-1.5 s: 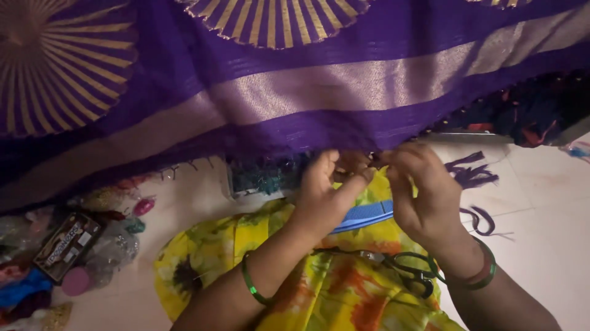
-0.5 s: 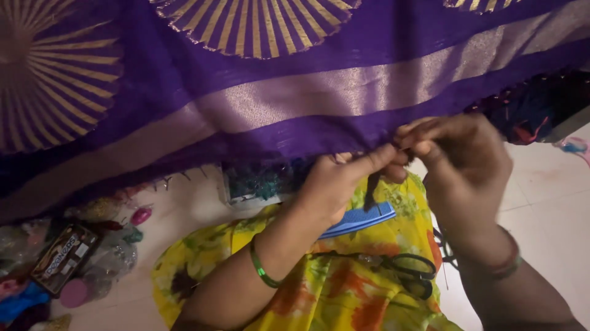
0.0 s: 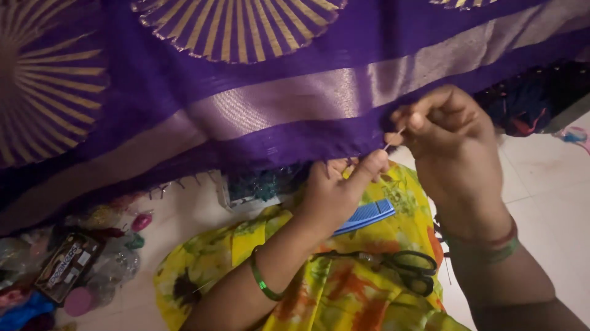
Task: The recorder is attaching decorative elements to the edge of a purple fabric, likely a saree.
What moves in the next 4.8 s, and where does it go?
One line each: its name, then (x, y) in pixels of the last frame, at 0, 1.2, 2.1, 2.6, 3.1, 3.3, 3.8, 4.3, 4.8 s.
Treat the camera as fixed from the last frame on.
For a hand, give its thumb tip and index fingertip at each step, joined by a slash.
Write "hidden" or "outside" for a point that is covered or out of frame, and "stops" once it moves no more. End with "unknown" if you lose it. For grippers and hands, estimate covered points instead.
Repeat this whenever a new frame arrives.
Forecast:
purple thread bundle with needle: (391, 147) (431, 161) (353, 171) (368, 181) (376, 185) (377, 175) (357, 180) (350, 176) (359, 171)
left hand: (379, 153)/(387, 161) (363, 166)/(365, 156) (345, 165)/(348, 156) (358, 139)/(360, 144) (352, 150)/(357, 147) (341, 165)/(345, 154) (356, 156)/(370, 154) (344, 161)/(349, 155) (357, 139)/(368, 142)

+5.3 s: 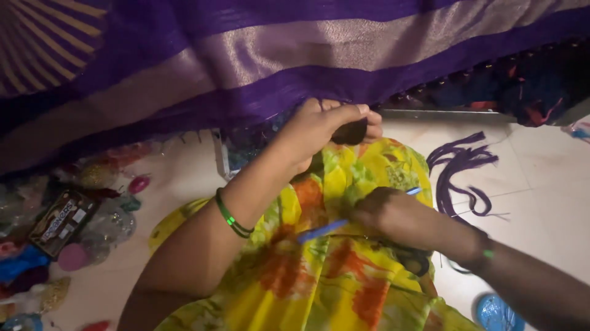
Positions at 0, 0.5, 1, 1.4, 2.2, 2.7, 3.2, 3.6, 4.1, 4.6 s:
blue plastic comb: (350, 219) (452, 164) (455, 127) (438, 176) (359, 217) stops
purple thread bundle with needle: (350, 132) (364, 143) (361, 172) (365, 137) (363, 167) (364, 161) (369, 128) (372, 154) (362, 150) (368, 143)
thin gold thread: hidden hidden hidden hidden hidden hidden outside outside (435, 23) (430, 93)
left hand: (362, 108)/(375, 120) (374, 112)/(384, 125) (374, 115)/(382, 128) (370, 108)/(380, 120) (367, 147)/(363, 144) (373, 132)/(384, 131) (375, 132)/(378, 131) (375, 128)/(379, 131) (373, 125)/(375, 132) (378, 131)/(385, 132)
right hand: (366, 223)/(346, 208) (434, 165)/(418, 155) (433, 142)/(420, 125) (421, 184)/(410, 178) (381, 116)/(371, 132) (378, 137)/(362, 150) (455, 79)/(457, 76) outside (430, 81)/(435, 79) (438, 113)/(444, 101)

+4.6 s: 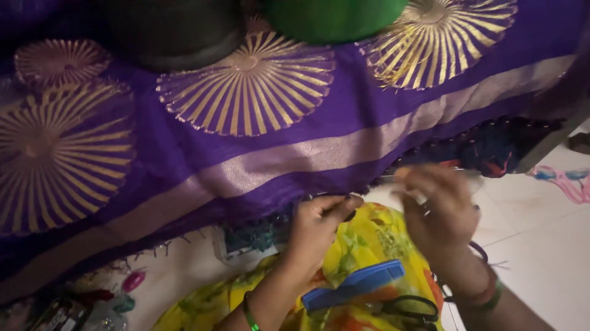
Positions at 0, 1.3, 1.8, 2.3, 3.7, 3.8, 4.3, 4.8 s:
purple thread bundle with needle: (349, 214) (347, 217) (350, 222) (346, 205) (344, 216) (344, 226) (312, 214) (309, 211)
thin gold thread: (392, 170) (389, 158) (348, 169) hidden (364, 193) (356, 198) (327, 182) (326, 181)
left hand: (356, 204)/(362, 203) (352, 202)/(360, 203) (342, 197)/(352, 198) (339, 189)/(351, 191) (344, 199)/(354, 200) (347, 206)/(355, 205) (328, 203)/(332, 200) (329, 200)/(324, 197)
right hand: (399, 190)/(400, 183) (410, 212)/(407, 190) (488, 234)/(488, 233) unknown

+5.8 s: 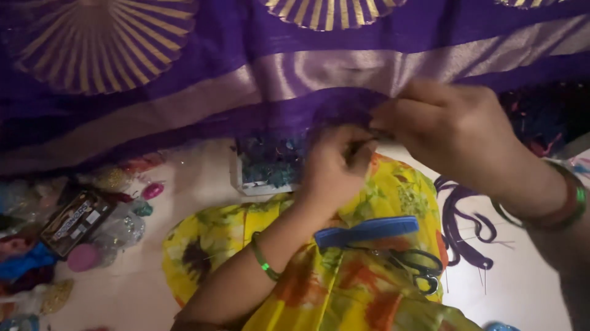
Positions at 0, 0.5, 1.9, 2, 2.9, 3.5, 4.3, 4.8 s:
purple thread bundle with needle: (353, 152) (343, 155) (382, 152) (379, 149) (362, 157) (364, 154) (383, 146) (377, 159)
thin gold thread: (372, 134) hidden (383, 140) (379, 136) hidden hidden (394, 144) (386, 146)
left hand: (371, 145)/(367, 139) (371, 147)/(370, 141) (377, 144)/(370, 140) (371, 138)/(366, 135) (388, 155)/(384, 152) (380, 147)/(376, 146) (399, 166)/(394, 154) (373, 150)/(378, 141)
right hand: (382, 137)/(376, 124) (401, 151)/(383, 139) (400, 140)/(392, 137) (398, 140)/(392, 137) (403, 144)/(397, 132) (401, 149)/(394, 134) (400, 154)/(398, 149) (403, 155)/(401, 146)

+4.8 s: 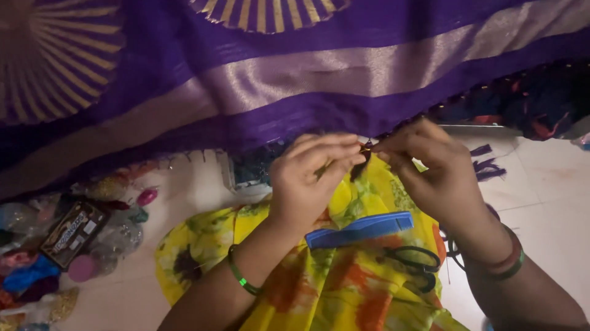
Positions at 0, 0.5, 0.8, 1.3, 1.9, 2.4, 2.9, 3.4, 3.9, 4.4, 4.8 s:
black-handled scissors: (392, 257) (392, 257) (392, 257) (392, 257) (392, 257) (392, 257) (392, 257) (392, 257) (400, 262) (447, 264) (436, 215)
purple thread bundle with needle: (360, 163) (364, 163) (366, 143) (368, 180) (372, 148) (345, 157) (375, 172) (359, 147) (357, 159) (356, 173) (355, 149)
thin gold thread: (367, 149) (364, 144) (378, 157) (365, 141) (376, 143) (375, 149) (375, 152) (366, 147) (362, 143) (359, 138) (354, 143)
left hand: (352, 155)/(355, 146) (348, 142)/(344, 147) (372, 157)/(372, 151) (360, 149)/(362, 148) (370, 151)/(368, 150) (371, 153)/(367, 151) (354, 145)/(347, 148) (366, 164)/(363, 163) (365, 145)/(362, 148) (352, 145)/(346, 148) (344, 147)/(343, 152)
right hand: (386, 157)/(383, 148) (400, 153)/(384, 143) (388, 170)/(388, 159) (375, 152)/(376, 139) (391, 153)/(393, 144) (390, 158)/(395, 146) (405, 155)/(412, 151) (372, 205)/(368, 200) (424, 292)/(404, 263) (456, 295)/(453, 286) (468, 265)/(463, 259)

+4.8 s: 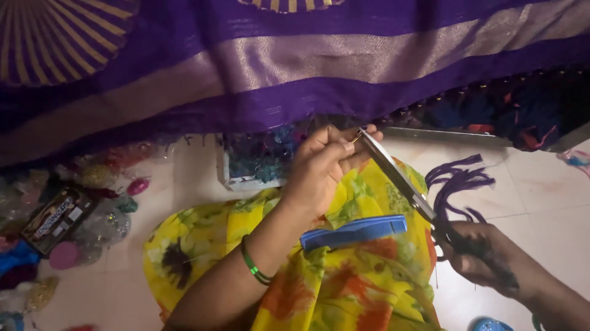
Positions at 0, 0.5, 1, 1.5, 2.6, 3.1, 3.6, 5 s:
black-handled scissors: (431, 215) (467, 221) (488, 212) (493, 194) (452, 150) (401, 253) (387, 245) (387, 245)
purple thread bundle with needle: (358, 143) (342, 119) (353, 153) (357, 139) (354, 150) (328, 152) (350, 177) (440, 169)
thin gold thread: (356, 139) (363, 112) (363, 112) (363, 112) (363, 112) hidden hidden hidden
left hand: (346, 142)/(344, 147) (357, 123)/(352, 117) (357, 120)/(361, 114) (361, 125)/(369, 129) (356, 136)/(366, 143) (328, 155)/(336, 158) (343, 183)/(359, 182) (368, 107)/(388, 120)
right hand: (461, 264)/(455, 260) (471, 263)/(476, 253) (480, 251)/(493, 243) (484, 241)/(508, 218) (463, 201)/(474, 174) (424, 276)/(404, 251) (355, 205)/(346, 180) (461, 179)/(456, 166)

